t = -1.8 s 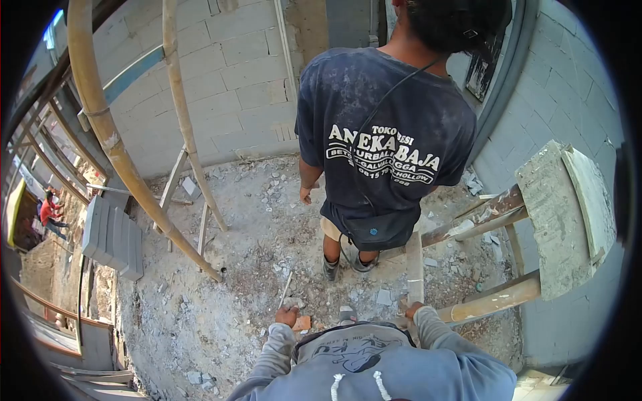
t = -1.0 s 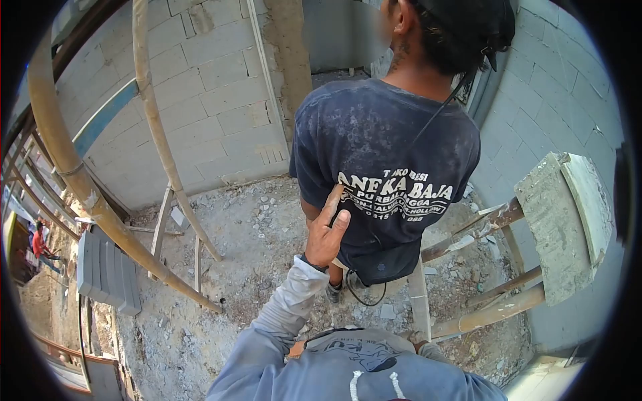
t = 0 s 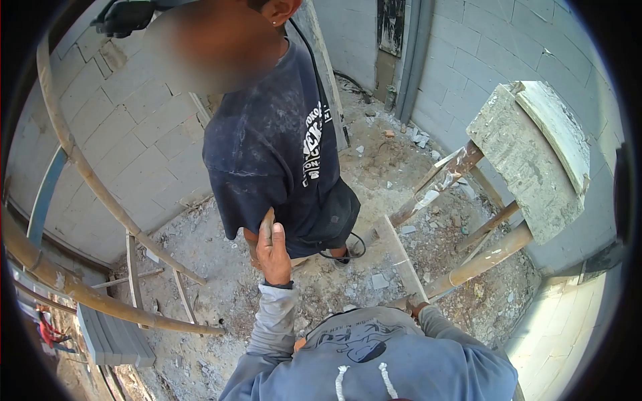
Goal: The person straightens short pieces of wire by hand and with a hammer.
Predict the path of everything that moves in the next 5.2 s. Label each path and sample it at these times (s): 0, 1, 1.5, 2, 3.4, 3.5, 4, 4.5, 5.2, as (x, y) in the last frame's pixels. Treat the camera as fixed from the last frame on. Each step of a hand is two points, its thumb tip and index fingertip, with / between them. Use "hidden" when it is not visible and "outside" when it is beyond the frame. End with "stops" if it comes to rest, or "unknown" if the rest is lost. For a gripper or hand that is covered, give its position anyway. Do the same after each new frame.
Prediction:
claw hammer with wooden handle: (410, 308) (413, 263) (414, 228) (435, 273) (436, 278) (435, 278) (419, 271) (402, 264) (382, 219)
short metal chisel: (269, 227) (347, 216) (412, 216) (440, 277) (440, 280) (440, 280) (426, 268) (409, 258) hidden
left hand: (275, 224)/(272, 211) (349, 205)/(351, 213) (418, 227)/(420, 238) (444, 286)/(442, 289) (447, 289)/(441, 289) (449, 288)/(442, 288) (434, 272)/(431, 275) (418, 259)/(415, 263) (400, 218)/(398, 224)
right hand: (405, 309)/(412, 314) (397, 280)/(402, 282) (408, 252)/(421, 241) unknown

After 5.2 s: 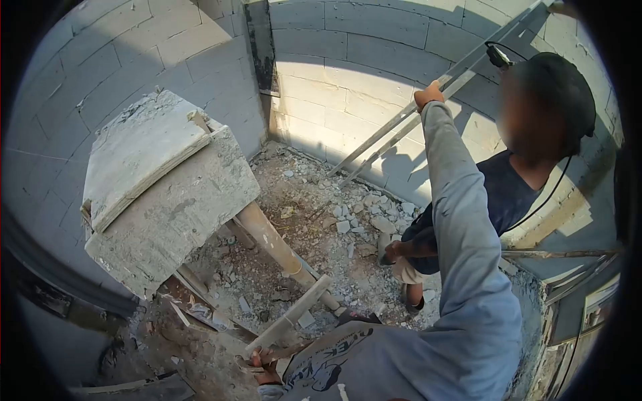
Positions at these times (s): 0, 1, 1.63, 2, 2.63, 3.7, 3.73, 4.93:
claw hammer with wooden handle: (261, 367) hidden hidden hidden (353, 348) (309, 340) (306, 340) (312, 340)
right hand: (420, 92)/(433, 87) (441, 346)/(449, 340) (406, 378)/(408, 373) outside outside unknown

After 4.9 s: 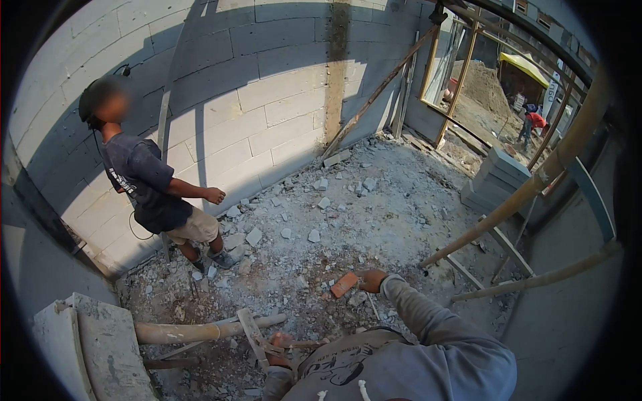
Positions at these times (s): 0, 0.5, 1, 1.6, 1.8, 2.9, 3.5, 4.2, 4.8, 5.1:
claw hammer with wooden handle: (283, 347) (288, 341) (290, 342) (289, 342) (289, 344) (319, 317) (391, 290) (353, 320) (376, 301) (361, 301)
short metal chisel: hidden hidden hidden hidden hidden (310, 313) (337, 352) (320, 379) (321, 381) (326, 376)
left hand: (277, 334)/(278, 333) (282, 328)/(283, 327) (285, 330)/(286, 327) (282, 329)/(281, 326) (280, 331)/(280, 329) (326, 313)/(314, 305) (343, 345)/(331, 348) (323, 374)/(316, 373) (325, 376)/(317, 375) (329, 370)/(322, 371)
right hand: (359, 286)/(360, 273) (369, 263)/(379, 242) (346, 248)/(361, 219) (366, 197)/(388, 172) (345, 208)/(356, 179) (327, 322)/(317, 316) (394, 293)/(394, 289) (364, 325)/(365, 320) (386, 304)/(385, 298) (373, 306)/(372, 300)

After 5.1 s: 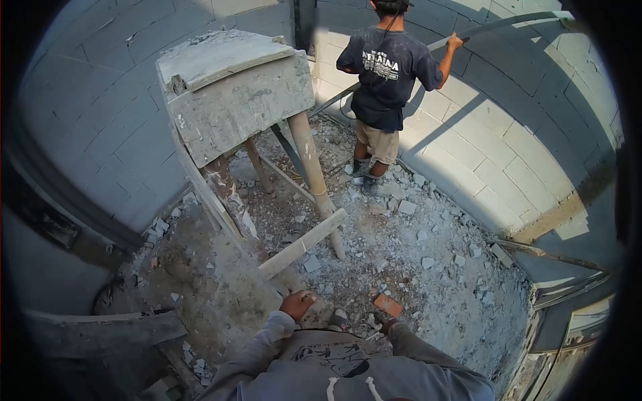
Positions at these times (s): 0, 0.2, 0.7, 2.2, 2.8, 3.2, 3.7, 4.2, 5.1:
claw hammer with wooden handle: (381, 320) (382, 307) (313, 284) (131, 229) (87, 262) (68, 278) (65, 298) (64, 316) (64, 342)
short metal chisel: (306, 297) (287, 308) (212, 329) (106, 287) (80, 300) (80, 332) (78, 351) (74, 357) hidden
left hand: (315, 298)/(310, 293) (294, 309)/(291, 304) (214, 327)/(216, 325) (102, 281)/(106, 283) (78, 298)/(81, 298) (79, 330)/(80, 330) (76, 350)/(78, 350) (73, 357)/(75, 357) unknown
right hand: (378, 332)/(383, 331) (376, 311)/(379, 307) (318, 295)/(322, 292) (132, 234)/(134, 228) (122, 239)/(125, 236) (70, 276)/(71, 273) (74, 286)/(76, 284) (64, 317)/(66, 315) (66, 341)/(67, 337)

